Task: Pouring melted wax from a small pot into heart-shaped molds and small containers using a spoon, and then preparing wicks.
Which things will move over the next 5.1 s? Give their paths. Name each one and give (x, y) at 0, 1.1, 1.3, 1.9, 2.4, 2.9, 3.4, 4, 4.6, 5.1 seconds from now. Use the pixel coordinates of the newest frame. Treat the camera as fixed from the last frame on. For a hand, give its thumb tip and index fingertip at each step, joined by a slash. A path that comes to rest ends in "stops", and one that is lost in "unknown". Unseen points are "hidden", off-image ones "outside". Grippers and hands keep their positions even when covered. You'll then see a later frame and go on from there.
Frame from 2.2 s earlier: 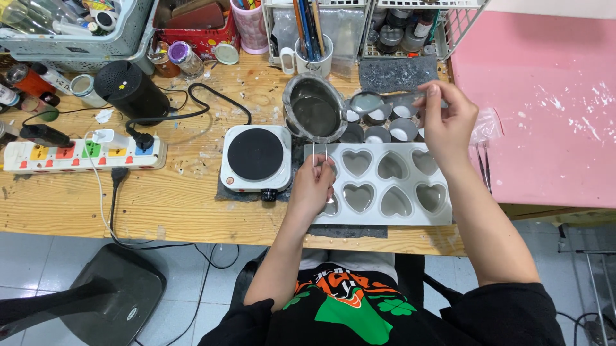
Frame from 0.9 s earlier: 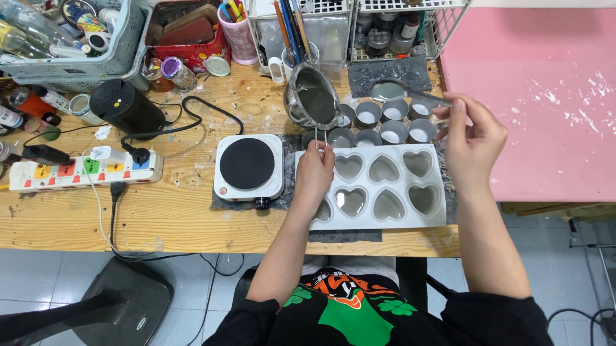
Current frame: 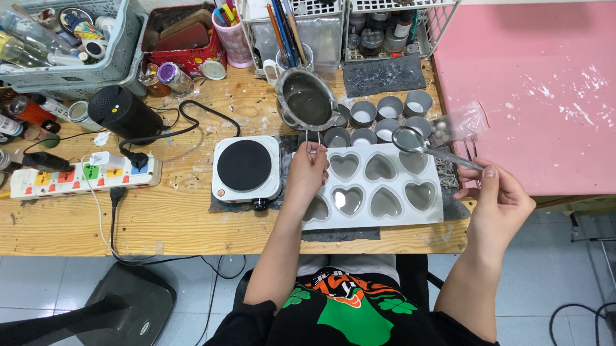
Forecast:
small steel pouring pot: (307, 99) (335, 109) (335, 109) (334, 111) (335, 93) (337, 86) (337, 85) (340, 83) (365, 98) (366, 98)
metal spoon: (433, 151) (445, 166) (445, 166) (446, 167) (448, 168) (452, 169) (454, 171) (458, 172) (457, 169) (456, 165)
left hand: (325, 151)/(324, 151) (343, 168)/(341, 168) (341, 168)/(339, 169) (342, 169)/(340, 169) (343, 148)/(341, 149) (344, 137)/(339, 140) (343, 136)/(339, 139) (347, 133)/(344, 137) (364, 150)/(358, 153) (363, 152)/(357, 151)
right hand: (491, 166)/(478, 159) (503, 184)/(491, 178) (502, 185)/(491, 178) (503, 187)/(491, 179) (508, 189)/(495, 182) (509, 191)/(497, 183) (511, 192)/(499, 185) (516, 195)/(504, 187) (515, 194)/(503, 185) (511, 189)/(499, 179)

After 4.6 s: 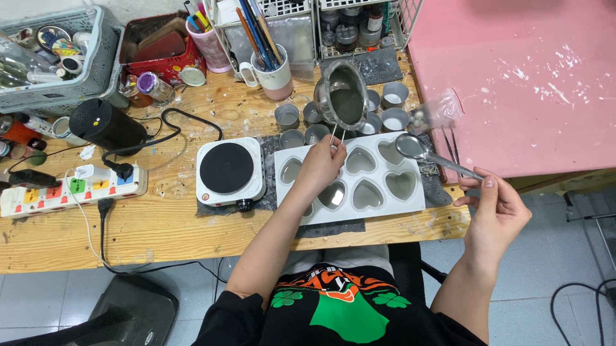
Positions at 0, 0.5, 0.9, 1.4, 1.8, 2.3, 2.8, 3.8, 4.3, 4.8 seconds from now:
small steel pouring pot: (343, 95) (343, 96) (343, 96) (339, 96) (339, 96) (342, 91) (335, 83) (344, 80) (360, 77) (363, 74)
metal spoon: (435, 158) (433, 154) (429, 132) (423, 104) (372, 90) (370, 101) (385, 87) (380, 70) (386, 85) (400, 79)
left hand: (345, 146)/(340, 149) (345, 148)/(340, 148) (345, 149)/(339, 148) (342, 145)/(342, 149) (340, 146)/(340, 149) (347, 141)/(347, 145) (346, 129)/(343, 134) (351, 127)/(349, 131) (365, 125)/(362, 131) (370, 122)/(366, 127)
right hand: (491, 177)/(480, 170) (486, 173)/(476, 165) (481, 150)/(470, 142) (477, 111)/(466, 107) (402, 90)/(394, 87) (404, 75)/(393, 82) (427, 61)/(416, 67) (411, 59)/(403, 59) (415, 60)/(406, 66) (443, 49)/(431, 56)

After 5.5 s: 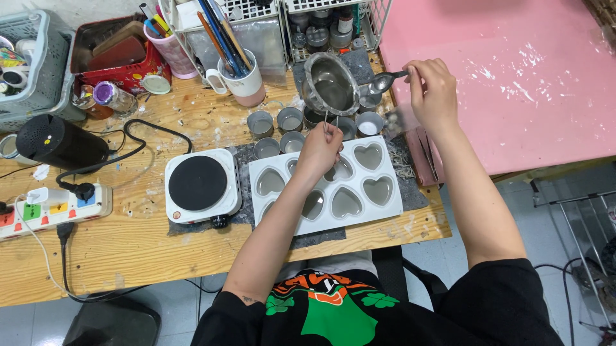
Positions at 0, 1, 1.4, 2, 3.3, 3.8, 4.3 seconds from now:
small steel pouring pot: (330, 85) (349, 99) (339, 100) (326, 101) (305, 106) (298, 106) (288, 107)
metal spoon: (391, 77) (377, 108) (395, 104) (393, 107) (365, 108) (368, 111) (353, 94)
left hand: (342, 130)/(338, 136) (355, 153)/(350, 158) (347, 150)/(344, 155) (336, 151)/(335, 154) (317, 157)/(315, 161) (312, 157)/(310, 161) (303, 159)/(303, 161)
right hand: (411, 67)/(408, 69) (415, 81)/(404, 87) (440, 74)/(428, 82) (418, 97)/(411, 99) (406, 80)/(396, 87) (402, 91)/(395, 93) (372, 98)/(367, 94)

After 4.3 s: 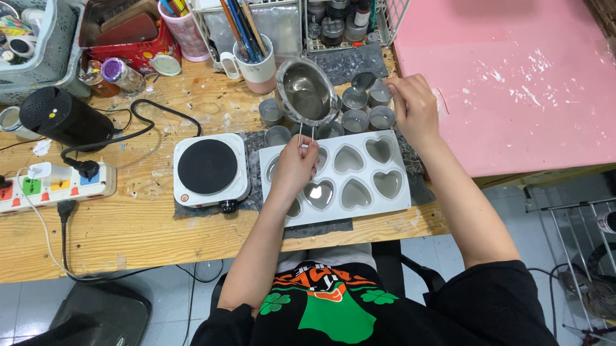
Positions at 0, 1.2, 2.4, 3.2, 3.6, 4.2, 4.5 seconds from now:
small steel pouring pot: (305, 91) (306, 91) (264, 103) (269, 89) (273, 87) (274, 105) (275, 112)
metal spoon: (374, 82) (369, 88) (353, 85) (369, 89) (373, 92) (373, 103) (373, 108)
left hand: (317, 145)/(316, 148) (319, 145)/(317, 148) (281, 160)/(284, 163) (288, 143)/(286, 148) (289, 141)/(287, 144) (286, 161)/(284, 166) (285, 170)/(282, 170)
right hand: (393, 86)/(388, 82) (413, 64)/(402, 71) (381, 77)/(372, 77) (422, 79)/(410, 81) (428, 84)/(416, 85) (431, 95)/(419, 97) (431, 99)/(419, 101)

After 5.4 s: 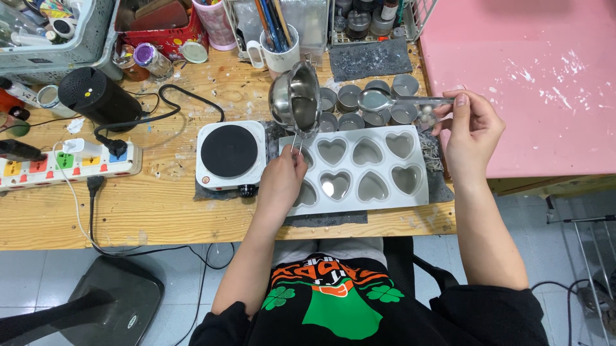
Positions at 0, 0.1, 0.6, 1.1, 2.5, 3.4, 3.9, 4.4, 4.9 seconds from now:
small steel pouring pot: (295, 98) (296, 98) (297, 97) (296, 95) (330, 95) (376, 120) (388, 113) (389, 113) (387, 125)
metal spoon: (398, 100) (399, 100) (400, 101) (405, 102) (428, 130) (468, 155) (461, 156) (460, 156) (465, 159)
left hand: (302, 159)/(296, 157) (302, 159)/(296, 157) (302, 157)/(296, 156) (302, 155)/(300, 154) (328, 155)/(324, 154) (360, 182)/(358, 180) (370, 173)/(364, 168) (371, 172)/(365, 167) (363, 187)/(363, 185)
right hand: (459, 96)/(447, 96) (461, 96)/(447, 96) (462, 97)/(447, 97) (469, 100)/(454, 100) (485, 141)/(473, 136) (529, 182)/(515, 174) (504, 185)/(497, 174) (504, 186)/(495, 174) (517, 196)/(506, 184)

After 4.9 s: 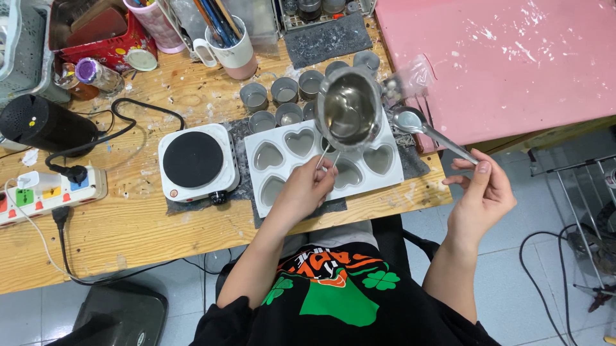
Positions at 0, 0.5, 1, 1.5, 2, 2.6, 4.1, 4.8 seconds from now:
small steel pouring pot: (348, 109) (362, 133) (367, 134) (360, 132) (298, 124) (267, 146) (322, 142) (345, 42)
metal spoon: (431, 133) (433, 145) (430, 149) (427, 151) (397, 150) (395, 156) (378, 159) (406, 69)
left hand: (334, 176)/(334, 174) (344, 191)/(337, 188) (345, 193)/(339, 189) (346, 193)/(341, 190) (288, 199)/(292, 194) (261, 221)/(265, 214) (307, 204)/(306, 201) (338, 103)/(334, 104)
right hand: (485, 162)/(474, 152) (488, 174)/(476, 164) (482, 175)/(470, 166) (481, 177)/(468, 167) (455, 175)/(443, 165) (451, 181)/(439, 170) (430, 179)/(419, 169) (461, 85)/(449, 76)

